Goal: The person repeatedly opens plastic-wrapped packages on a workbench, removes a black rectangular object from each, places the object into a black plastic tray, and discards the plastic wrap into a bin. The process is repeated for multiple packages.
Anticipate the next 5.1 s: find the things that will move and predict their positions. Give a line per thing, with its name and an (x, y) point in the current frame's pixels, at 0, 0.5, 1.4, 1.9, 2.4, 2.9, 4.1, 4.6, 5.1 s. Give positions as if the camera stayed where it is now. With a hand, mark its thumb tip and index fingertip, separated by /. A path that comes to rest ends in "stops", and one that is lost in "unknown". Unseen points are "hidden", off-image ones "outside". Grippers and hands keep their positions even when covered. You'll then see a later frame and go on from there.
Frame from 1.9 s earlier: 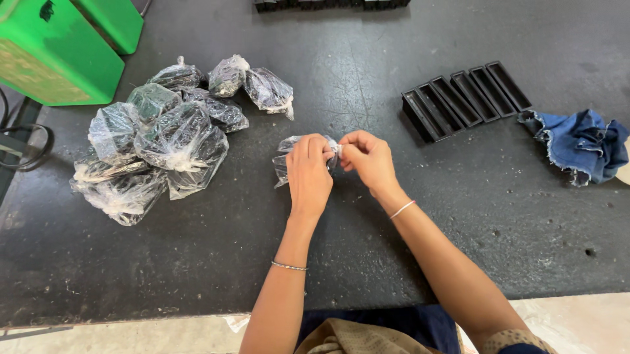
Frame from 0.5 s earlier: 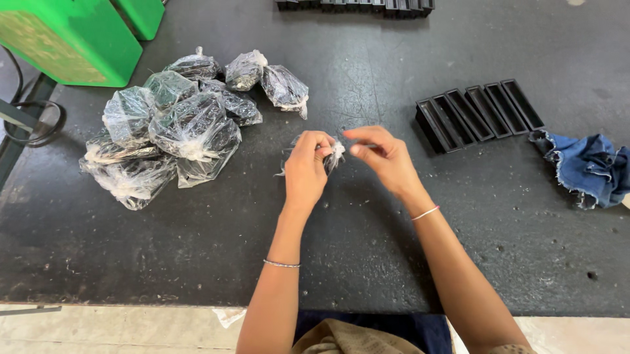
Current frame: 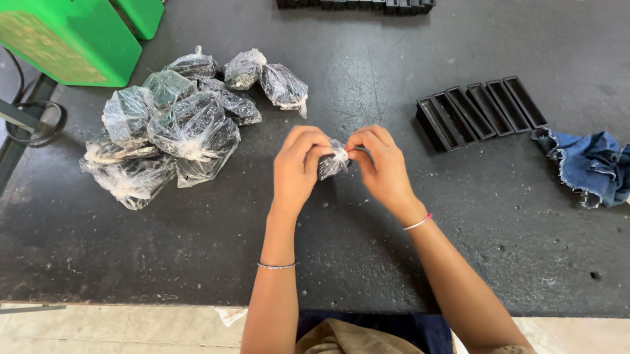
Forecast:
clear plastic bag: (330, 160) (324, 149) (329, 144) (326, 151) (334, 158) (339, 149) (343, 159) (337, 165) (334, 156)
left hand: (323, 144)/(322, 143) (329, 141)/(325, 137) (307, 135)/(305, 135) (341, 159)/(329, 153) (323, 140)/(322, 140) (311, 137)/(308, 138) (323, 139)/(321, 136) (317, 157)/(299, 149) (307, 153)/(293, 142)
right hand: (351, 151)/(352, 144) (351, 139)/(352, 137) (355, 139)/(357, 127) (345, 134)/(342, 132) (347, 151)/(353, 139) (375, 141)/(377, 133) (345, 194)/(358, 136) (343, 178)/(356, 154) (350, 168)/(356, 142)

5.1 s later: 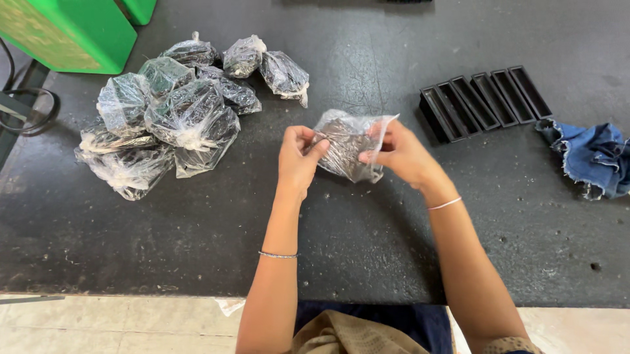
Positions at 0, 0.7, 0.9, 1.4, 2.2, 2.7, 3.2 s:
clear plastic bag: (349, 146) (283, 114) (279, 113) (309, 121) (328, 147) (298, 139) (360, 147)
black rectangular tray: (366, 144) (366, 137) (371, 125) (412, 109) (432, 121) stops
black rectangular tray: hidden hidden hidden hidden (338, 153) (400, 115) (423, 143)
left hand: (324, 142)/(310, 132) (252, 127)/(233, 119) (246, 128)/(228, 121) (270, 125)/(267, 118) (295, 138)/(288, 133) (262, 143)/(269, 123) (336, 149)/(346, 125)
right hand: (365, 157)/(369, 133) (372, 146)/(382, 128) (386, 135)/(388, 124) (411, 106)/(414, 98) (341, 172)/(346, 144) (406, 129)/(423, 122) (363, 177)/(373, 118)

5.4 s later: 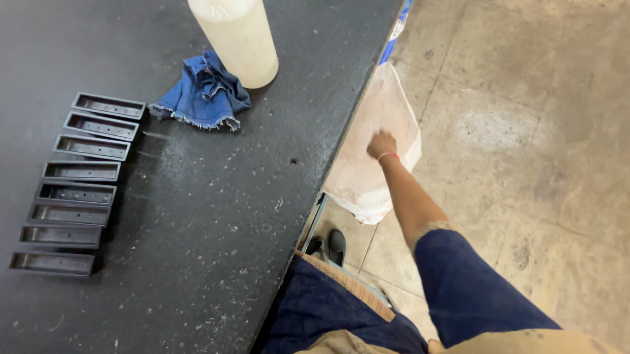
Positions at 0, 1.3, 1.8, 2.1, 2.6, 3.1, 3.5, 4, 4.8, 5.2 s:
right hand: (373, 139)/(375, 132) (92, 89)/(71, 62) outside (17, 305)/outside (14, 347)/outside (25, 353)/outside (27, 347)/outside (28, 339)/outside (30, 345)/(10, 343) (40, 348)/(19, 346)

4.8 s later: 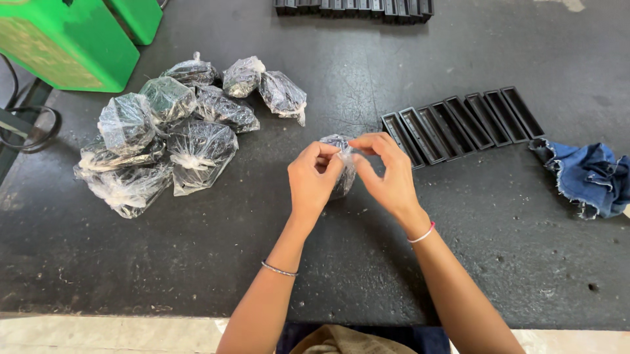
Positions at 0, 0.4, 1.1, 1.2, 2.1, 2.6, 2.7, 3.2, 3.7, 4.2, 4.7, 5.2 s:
clear plastic bag: (340, 165) (340, 162) (346, 161) (345, 164) (345, 150) (334, 149) (331, 145) (336, 143) (330, 145) (322, 141) (328, 145) (338, 149)
left hand: (337, 154)/(335, 152) (340, 158)/(340, 148) (342, 150)/(339, 146) (335, 149)/(336, 147) (340, 154)/(338, 148) (323, 151)/(325, 144) (313, 146)/(316, 140) (316, 140)/(319, 137) (296, 133)/(294, 132) (325, 151)/(321, 146) (310, 131)/(310, 128) (324, 136)/(330, 134)
right hand: (356, 159)/(355, 147) (347, 164)/(350, 152) (353, 165)/(354, 153) (349, 166)/(352, 155) (368, 144)/(362, 143) (351, 159)/(352, 154) (351, 157)/(353, 153) (341, 154)/(346, 149) (354, 158)/(360, 155) (354, 144)/(356, 144) (344, 161)/(341, 149) (353, 163)/(343, 150)

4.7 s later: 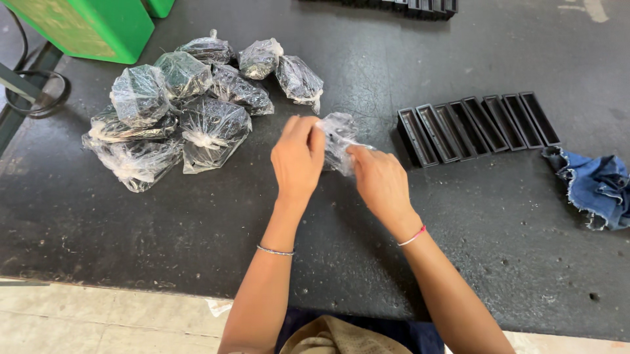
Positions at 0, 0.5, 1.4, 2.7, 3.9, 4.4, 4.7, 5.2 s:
clear plastic bag: (338, 143) (347, 148) (347, 164) (308, 160) (310, 168) (278, 156) (277, 152) (289, 153)
black rectangular tray: hidden hidden (350, 166) (355, 157) (353, 136) stops
black rectangular tray: hidden hidden hidden hidden (318, 163) (337, 152) (347, 145) (360, 137)
left hand: (320, 126)/(321, 123) (334, 133)/(341, 131) (326, 132)/(322, 130) (259, 125)/(262, 129) (274, 126)/(277, 133) (235, 118)/(225, 118) (230, 118)/(221, 114) (250, 119)/(240, 114)
right hand: (352, 160)/(350, 147) (362, 163)/(352, 149) (350, 184)/(358, 136) (364, 155)/(374, 147) (330, 172)/(324, 158) (347, 168)/(353, 157) (357, 165)/(363, 154) (349, 154)/(360, 138)

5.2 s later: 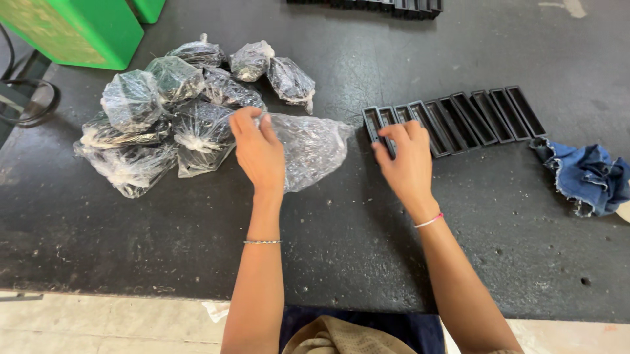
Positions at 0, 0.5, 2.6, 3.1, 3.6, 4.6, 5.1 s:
clear plastic bag: (308, 149) (346, 145) hidden hidden hidden hidden hidden
knotted plastic bag of black parts: (205, 127) (205, 127) hidden (73, 115) (192, 174) (239, 161) (239, 161)
black rectangular tray: (429, 128) (429, 128) (429, 128) (429, 128) (429, 128) (430, 119) (469, 95)
black rectangular tray: (407, 116) (407, 116) (407, 116) (407, 116) (407, 116) (404, 121) (443, 95)
black rectangular tray: (390, 118) (390, 118) (390, 118) (390, 118) (390, 118) (387, 120) (430, 93)
black rectangular tray: (375, 132) (309, 136) (309, 136) (309, 136) (309, 136) (355, 114) (402, 94)
row of black rectangular trays: (486, 118) (486, 118) (486, 118) (486, 118) (486, 118) (491, 112) (526, 92)
left hand: (268, 116)/(257, 112) (328, 119)/(328, 113) unknown
right hand: (369, 148)/(380, 132) (365, 146)/(359, 126) (518, 352)/outside outside outside (457, 152)/(476, 111) (495, 131)/(512, 93)

